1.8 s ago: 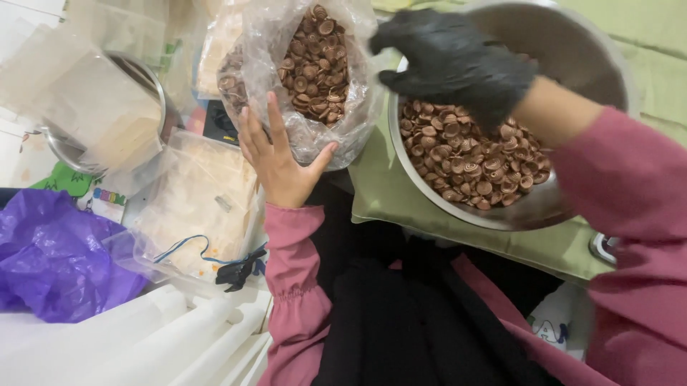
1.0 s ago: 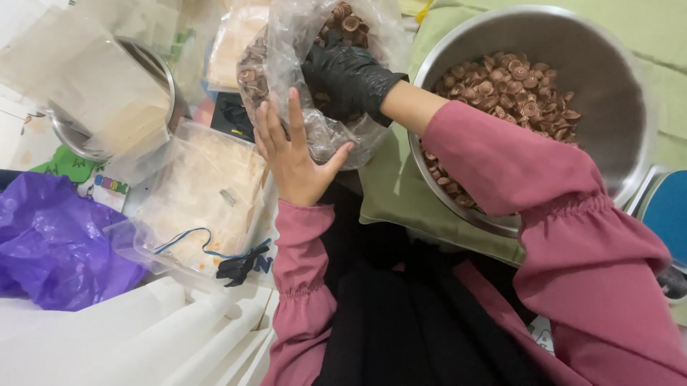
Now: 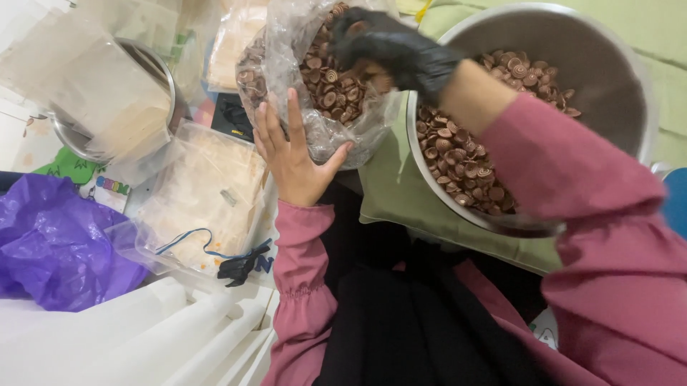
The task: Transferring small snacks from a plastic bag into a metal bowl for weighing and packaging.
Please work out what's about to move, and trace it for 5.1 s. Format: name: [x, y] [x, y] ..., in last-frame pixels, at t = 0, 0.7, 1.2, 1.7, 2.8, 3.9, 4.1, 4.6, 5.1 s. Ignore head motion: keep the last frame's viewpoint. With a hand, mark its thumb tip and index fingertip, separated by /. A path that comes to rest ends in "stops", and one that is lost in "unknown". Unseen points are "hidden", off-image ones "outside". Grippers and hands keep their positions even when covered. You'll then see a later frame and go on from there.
handful of brown snacks: [370, 70] [491, 72] hidden hidden hidden hidden hidden hidden hidden
handful of brown snacks: hidden hidden hidden hidden [320, 80] [474, 103] [528, 65] hidden hidden
right hand: [337, 56]/[338, 42] [470, 82]/[472, 66] [327, 80]/[314, 49] [345, 121]/[303, 69] [310, 85]/[319, 77] [510, 97]/[483, 99] [500, 99]/[468, 100] [377, 76]/[354, 54] [305, 82]/[309, 59]

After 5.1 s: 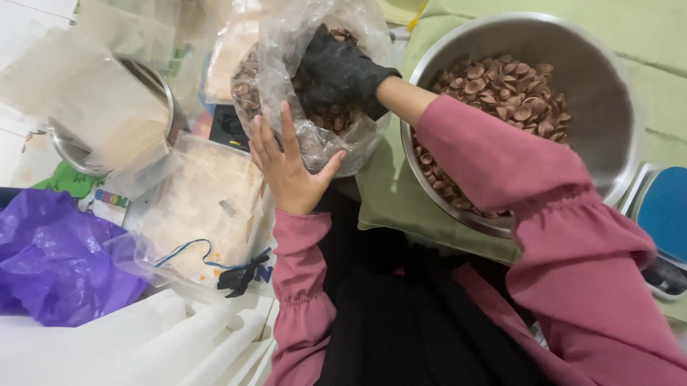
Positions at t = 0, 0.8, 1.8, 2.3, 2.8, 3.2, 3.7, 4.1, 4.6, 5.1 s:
handful of brown snacks: hidden hidden hidden hidden [367, 75] [479, 115] hidden hidden hidden hidden
right hand: [299, 93]/[303, 70] [314, 123]/[289, 60] [318, 112]/[298, 78] [299, 74]/[310, 76] [336, 50]/[329, 51] [458, 118]/[465, 93] [346, 95]/[354, 76] [314, 116]/[293, 72] [307, 102]/[312, 84] [309, 107]/[316, 93]

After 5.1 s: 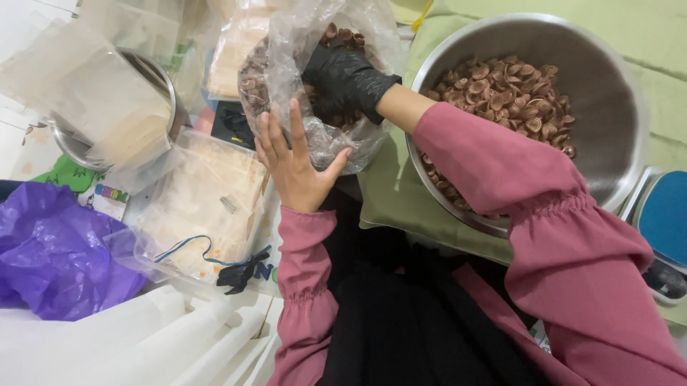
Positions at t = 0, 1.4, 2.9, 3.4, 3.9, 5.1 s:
handful of brown snacks: [333, 102] [475, 108] hidden hidden hidden hidden
handful of brown snacks: hidden hidden hidden hidden [396, 50] [526, 115]
right hand: [314, 104]/[321, 91] [463, 120]/[458, 83] [334, 119]/[318, 97] [320, 71]/[333, 66] [390, 83]/[389, 72] [509, 137]/[497, 94]

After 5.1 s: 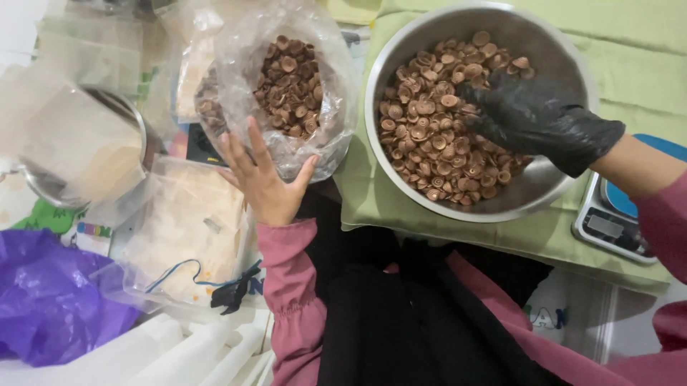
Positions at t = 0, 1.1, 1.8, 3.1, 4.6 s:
clear plastic bag of brown snacks: [279, 91] [300, 78] [275, 103] [277, 88] [273, 92]
left hand: [319, 158]/[250, 123] [250, 109]/[245, 84] [290, 156]/[227, 129] [302, 136]/[219, 98] [248, 131]/[221, 101]
right hand: [461, 122]/[446, 82] [301, 60]/[295, 44] [280, 146]/[258, 70] [252, 69]/[262, 67] [282, 126]/[280, 123]

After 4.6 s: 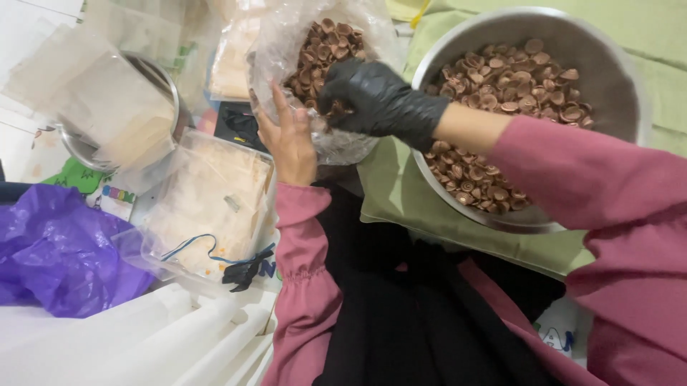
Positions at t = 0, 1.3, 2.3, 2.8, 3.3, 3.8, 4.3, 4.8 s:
handful of brown snacks: hidden hidden [322, 72] [339, 54] [500, 113] hidden hidden hidden
left hand: [297, 113]/[271, 81] [297, 114]/[271, 82] [301, 116]/[278, 85] [300, 117]/[276, 85] [302, 119]/[280, 87] [333, 121]/[277, 87] stops
right hand: [329, 112]/[327, 109] [325, 97]/[326, 92] [304, 84]/[316, 46] [316, 66]/[316, 55] [504, 135]/[466, 87] [356, 97]/[337, 80] [330, 116]/[312, 75] [322, 113]/[304, 56]

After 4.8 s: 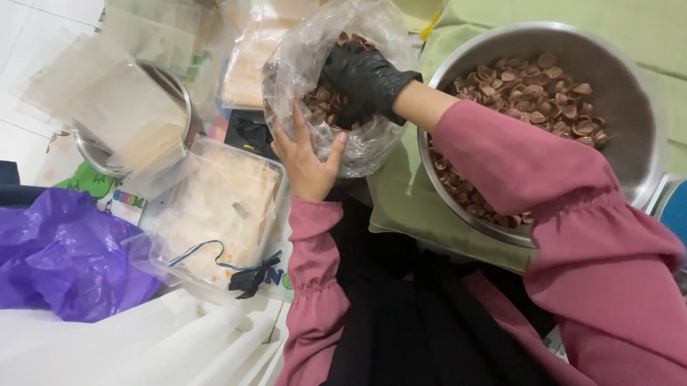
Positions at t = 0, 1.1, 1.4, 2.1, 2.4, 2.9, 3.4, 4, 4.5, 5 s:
handful of brown snacks: hidden [354, 64] [467, 76] hidden hidden hidden hidden hidden hidden hidden
handful of brown snacks: hidden hidden hidden hidden hidden hidden hidden hidden [343, 99] [370, 63]
right hand: [333, 124]/[316, 68] [341, 76]/[335, 68] [446, 97]/[438, 86] [422, 102]/[422, 87] [350, 134]/[328, 78] [368, 127]/[330, 74] [340, 110]/[334, 75] [340, 127]/[335, 79] [316, 89]/[322, 74] [352, 81]/[357, 68]

